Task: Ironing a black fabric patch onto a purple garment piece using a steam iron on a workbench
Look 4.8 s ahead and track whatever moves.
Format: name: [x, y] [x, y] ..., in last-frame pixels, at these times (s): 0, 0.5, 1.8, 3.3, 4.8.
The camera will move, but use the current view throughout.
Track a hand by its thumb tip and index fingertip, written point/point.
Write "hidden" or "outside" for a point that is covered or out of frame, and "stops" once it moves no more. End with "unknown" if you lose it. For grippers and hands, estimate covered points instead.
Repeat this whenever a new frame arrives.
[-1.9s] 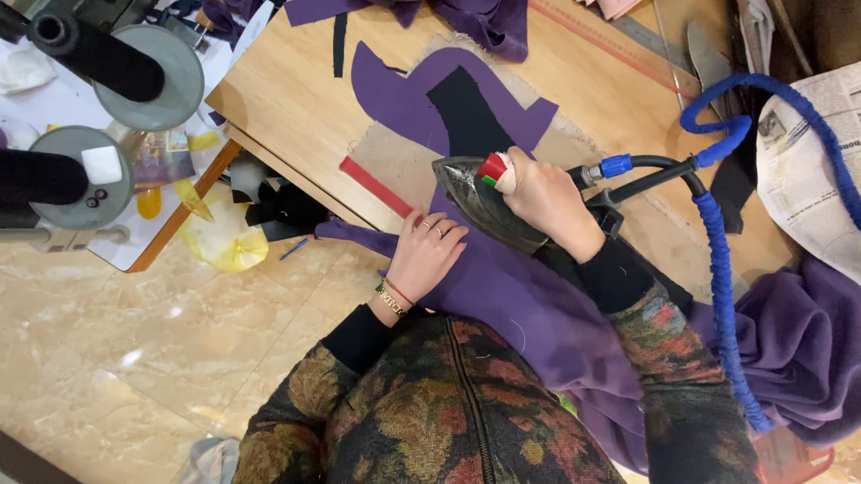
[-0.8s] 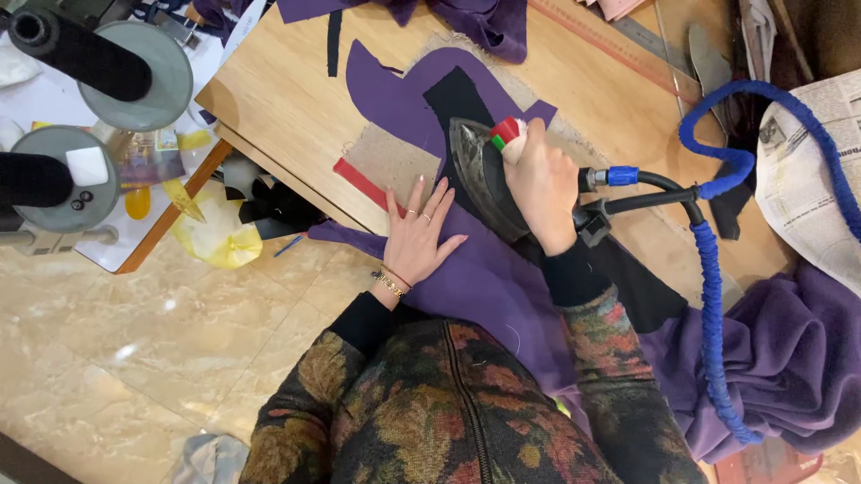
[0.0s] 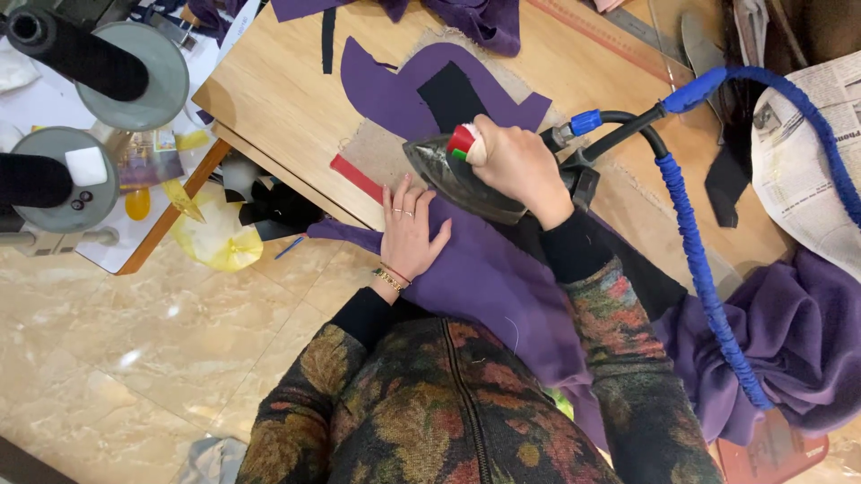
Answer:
steam iron with red handle: [487, 172] [483, 172] [513, 187] [584, 222] [583, 220]
left hand: [451, 221]/[434, 193] [433, 230]/[413, 225] [473, 244]/[460, 221] [506, 164]/[496, 121] [510, 157]/[501, 116]
right hand: [477, 165]/[481, 136] [473, 158]/[482, 136] [512, 162]/[517, 145] [583, 202]/[606, 189] [580, 198]/[601, 191]

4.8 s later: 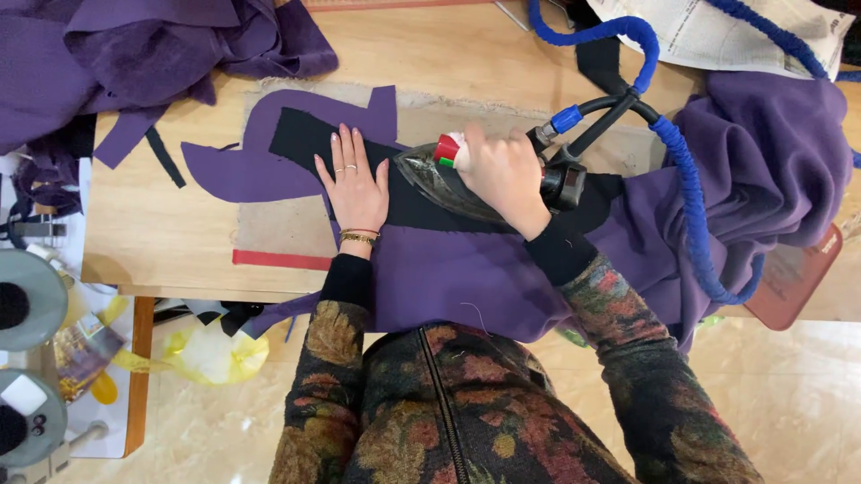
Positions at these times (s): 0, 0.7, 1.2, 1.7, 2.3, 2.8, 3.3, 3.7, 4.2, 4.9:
steam iron with red handle: [478, 179] [479, 180] [476, 183] [464, 183] [378, 163] [372, 163] [373, 163] [374, 161] [372, 162] [322, 142]
left hand: [388, 159]/[356, 130] [374, 162]/[345, 134] [388, 226]/[364, 194] [375, 234]/[357, 207] [368, 234]/[353, 210] [358, 234]/[347, 215] [345, 233]/[329, 216] [346, 233]/[332, 217] [299, 233]/[292, 219] [300, 233]/[287, 219]
right hand: [464, 161]/[476, 145] [470, 162]/[477, 143] [466, 164]/[476, 147] [453, 173]/[461, 151] [370, 138]/[373, 117] [361, 131]/[364, 114] [361, 132]/[365, 113] [362, 131]/[365, 114] [361, 131]/[366, 116] [304, 113]/[305, 88]

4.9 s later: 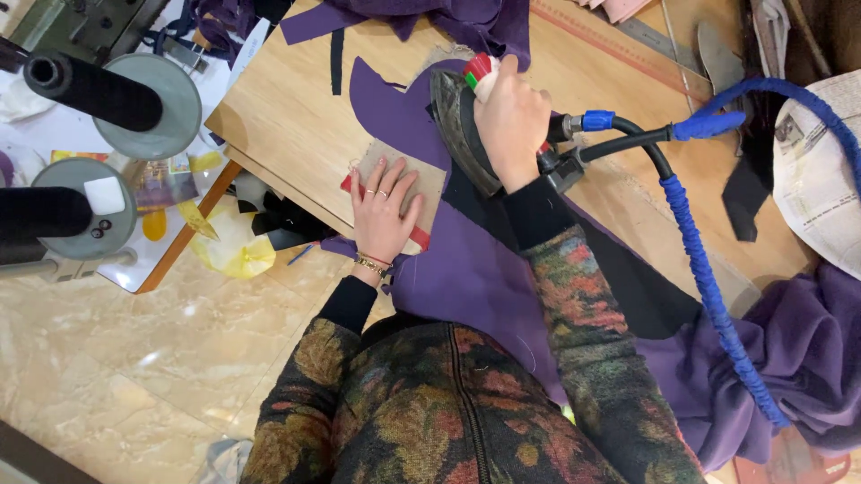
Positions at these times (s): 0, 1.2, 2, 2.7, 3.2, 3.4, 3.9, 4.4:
steam iron with red handle: [484, 128] [491, 184] [490, 198] [490, 198] [491, 187] [490, 170] [485, 119] [485, 122]
right hand: [486, 94]/[506, 75] [485, 161]/[500, 141] [485, 178]/[505, 160] [485, 178]/[505, 161] [489, 164]/[509, 150] [492, 138]/[512, 125] [487, 78]/[508, 65] [485, 88]/[502, 71]

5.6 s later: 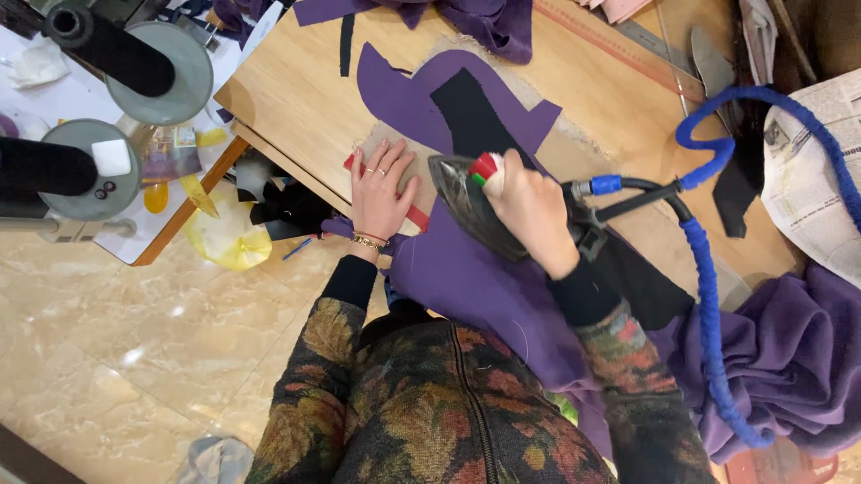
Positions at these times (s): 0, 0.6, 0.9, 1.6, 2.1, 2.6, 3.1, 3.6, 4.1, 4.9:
steam iron with red handle: [500, 206] [508, 148] [499, 117] [499, 117] [506, 198] [514, 201] [598, 259] [600, 255] [602, 239] [598, 235]
left hand: [419, 177]/[415, 155] [419, 176]/[414, 155] [416, 175]/[415, 156] [417, 176]/[415, 156] [419, 175]/[415, 155] [420, 175]/[416, 154] [450, 178]/[442, 147] [519, 184]/[520, 143] stops
right hand: [490, 189]/[509, 171] [508, 117]/[533, 101] [497, 82]/[521, 63] [498, 84]/[517, 65] [501, 183]/[513, 161] [511, 192]/[519, 167] [588, 243]/[606, 235] [596, 237]/[612, 235] [598, 222]/[619, 214] [591, 216]/[614, 208]

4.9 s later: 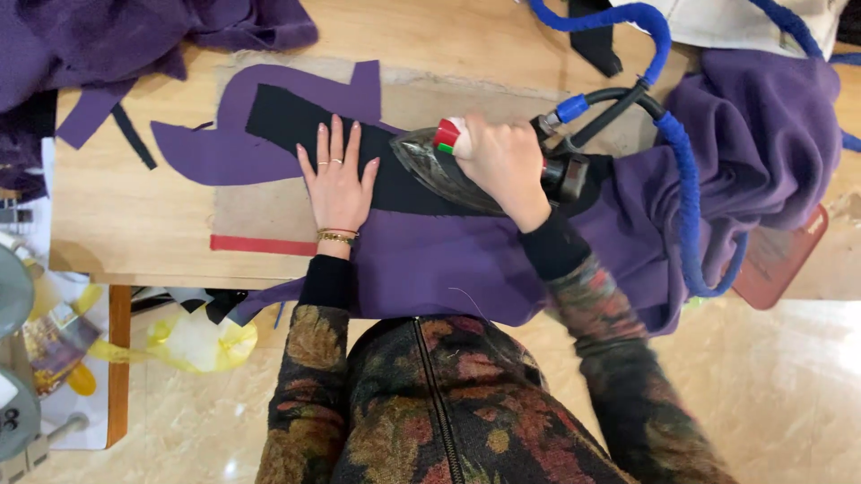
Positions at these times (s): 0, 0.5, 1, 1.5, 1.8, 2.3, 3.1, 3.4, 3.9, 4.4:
steam iron with red handle: [478, 165] [560, 179] [567, 176] [567, 175] [567, 171] [567, 179] [568, 178] [566, 183] [575, 160] [585, 166]
left hand: [378, 160]/[358, 125] [379, 159]/[358, 124] [379, 159]/[358, 123] [382, 159]/[359, 123] [485, 227]/[465, 191] [575, 273]/[552, 241] [599, 320]/[600, 296] [585, 322]/[584, 298] [568, 326]/[572, 301] [572, 325]/[577, 301]
right hand: [462, 151]/[475, 133] [550, 171]/[561, 160] [559, 159]/[576, 152] [561, 155]/[576, 148] [559, 151]/[573, 143] [551, 172]/[563, 157] [553, 169]/[564, 152] [549, 176]/[560, 161] [559, 141]/[570, 133] [572, 149]/[587, 146]

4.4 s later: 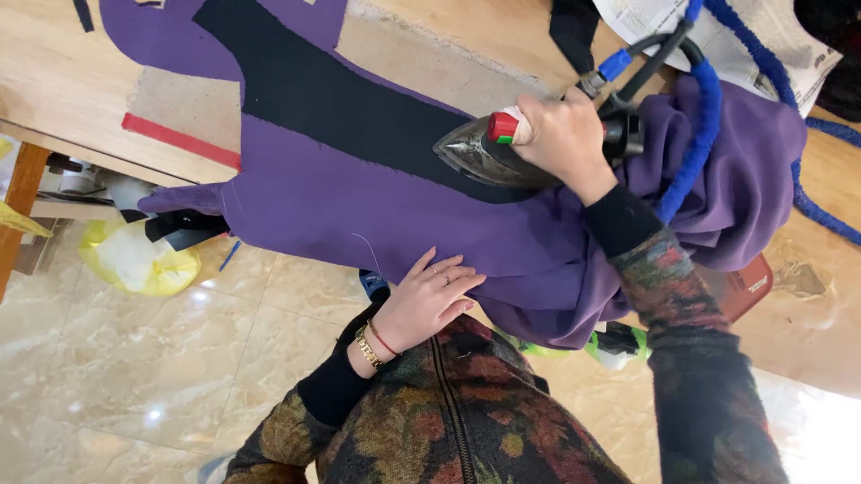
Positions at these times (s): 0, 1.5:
left hand: [470, 302]/[482, 280] [497, 295]/[503, 272]
right hand: [518, 127]/[532, 126] [597, 196]/[601, 135]

